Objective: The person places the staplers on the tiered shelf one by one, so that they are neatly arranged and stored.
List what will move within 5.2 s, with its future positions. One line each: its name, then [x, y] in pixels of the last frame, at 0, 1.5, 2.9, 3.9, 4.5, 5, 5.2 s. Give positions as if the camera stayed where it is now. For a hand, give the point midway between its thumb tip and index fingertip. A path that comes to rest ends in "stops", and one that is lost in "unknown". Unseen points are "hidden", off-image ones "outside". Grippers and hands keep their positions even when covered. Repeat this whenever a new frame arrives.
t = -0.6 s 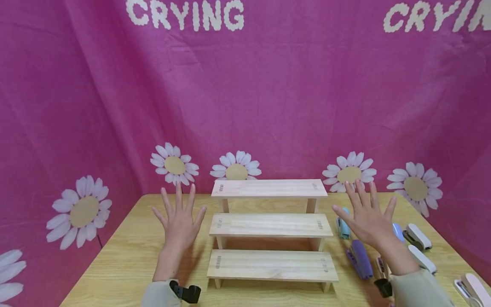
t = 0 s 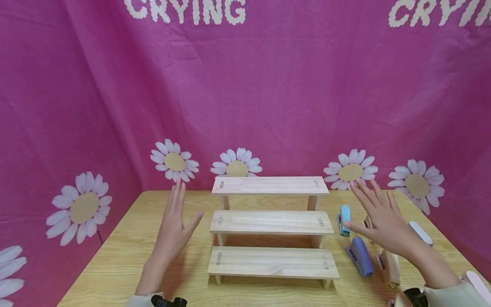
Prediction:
periwinkle blue stapler: [361, 257] [360, 254] [369, 227] [343, 195] [311, 182] [281, 180] [271, 178]
left hand: [200, 196] [220, 254] stops
right hand: [346, 201] [358, 249] [369, 226] [345, 195] [313, 182] [284, 179] [274, 177]

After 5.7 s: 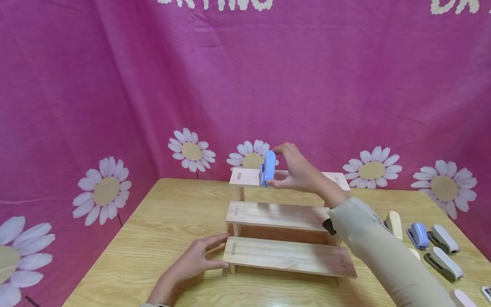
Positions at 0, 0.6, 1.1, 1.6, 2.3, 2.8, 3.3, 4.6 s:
periwinkle blue stapler: [268, 169] [254, 168] stops
right hand: [272, 167] [258, 168] [255, 168] [271, 164] [342, 185] [382, 216] [405, 244] [409, 261]

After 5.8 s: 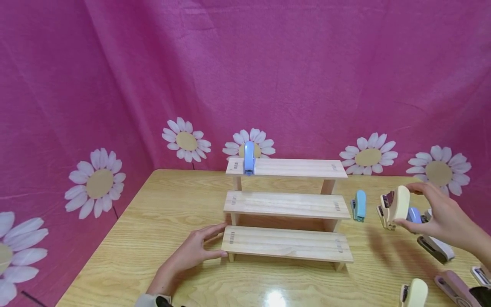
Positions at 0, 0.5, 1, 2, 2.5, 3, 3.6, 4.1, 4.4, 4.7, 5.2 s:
cream stapler: [397, 206] [374, 181] [341, 166] [288, 158] [280, 158] stops
right hand: [396, 205] [375, 182] [344, 166] [292, 159] [282, 158] [278, 159] [283, 154] [318, 157] [343, 163] [358, 172] [360, 190]

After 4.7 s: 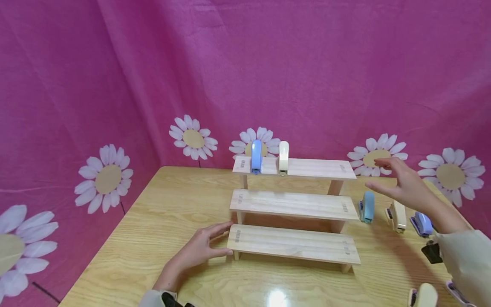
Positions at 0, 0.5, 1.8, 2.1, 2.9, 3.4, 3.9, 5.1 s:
turquoise stapler: [367, 206] [367, 206] [371, 201] [375, 193] [372, 165] [348, 161] [327, 159] [310, 160]
right hand: [367, 173] [368, 192] [372, 200] [376, 192] [372, 165] [350, 161] [329, 158] [311, 158]

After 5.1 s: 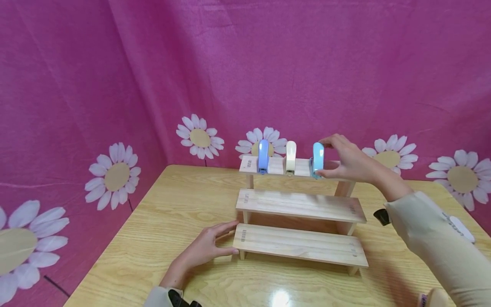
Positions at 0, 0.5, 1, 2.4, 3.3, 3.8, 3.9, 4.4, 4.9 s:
cream stapler: [407, 218] [407, 218] [407, 218] [405, 216] [410, 210] [407, 190] [405, 184] [389, 164] [362, 159]
right hand: [318, 159] [337, 160] [372, 177] [404, 215] [409, 209] [407, 191] [407, 186] [391, 168] [365, 160]

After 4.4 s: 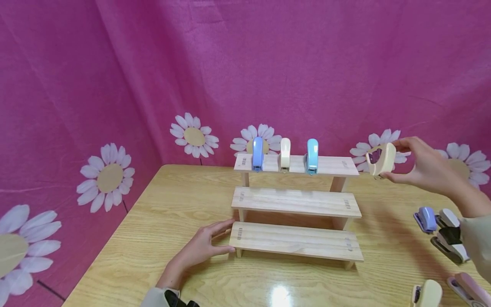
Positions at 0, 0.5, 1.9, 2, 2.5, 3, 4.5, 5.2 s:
cream stapler: [382, 159] [356, 155] [343, 158] stops
cream stapler: [427, 295] [427, 295] [427, 295] [427, 295] [427, 295] [427, 295] [391, 255] [292, 204]
right hand: [384, 163] [359, 156] [371, 176] [378, 182] [410, 225] [428, 273] [387, 251] [295, 197]

